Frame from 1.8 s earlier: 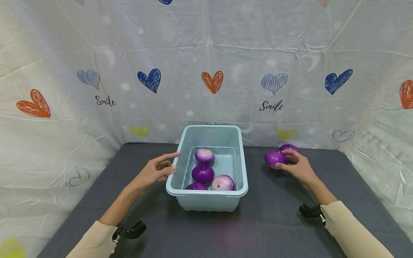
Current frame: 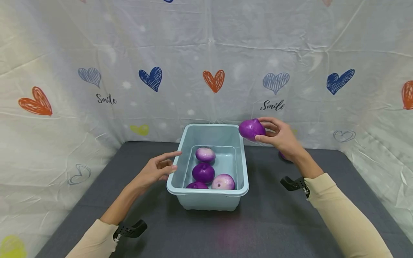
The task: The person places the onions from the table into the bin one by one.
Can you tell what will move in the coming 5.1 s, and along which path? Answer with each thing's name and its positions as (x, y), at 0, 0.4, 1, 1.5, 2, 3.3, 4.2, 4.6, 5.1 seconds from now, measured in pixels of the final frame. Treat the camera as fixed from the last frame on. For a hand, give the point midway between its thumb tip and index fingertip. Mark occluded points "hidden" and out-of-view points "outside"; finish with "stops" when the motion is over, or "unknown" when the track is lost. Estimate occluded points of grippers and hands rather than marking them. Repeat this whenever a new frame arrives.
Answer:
purple onion: (252, 129) (241, 130) (224, 159) stops
purple onion: (284, 156) (284, 156) (284, 156) (284, 156) (284, 156) (291, 152) (287, 152) (289, 152) (294, 151)
right hand: (243, 129) (232, 129) (230, 130) (250, 130) (269, 141) (277, 149) (272, 150) (275, 150) (280, 149)

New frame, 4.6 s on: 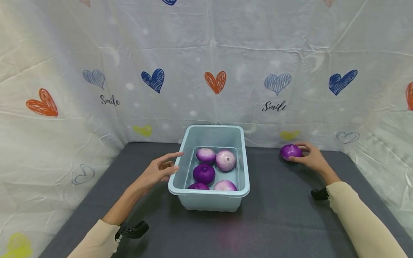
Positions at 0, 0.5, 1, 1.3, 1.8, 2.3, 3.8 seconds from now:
purple onion: (291, 153) (296, 152) (297, 152) (295, 150) (282, 145) (264, 139) (223, 173)
right hand: (277, 151) (282, 150) (285, 151) (284, 149) (272, 144) (255, 138) (248, 145)

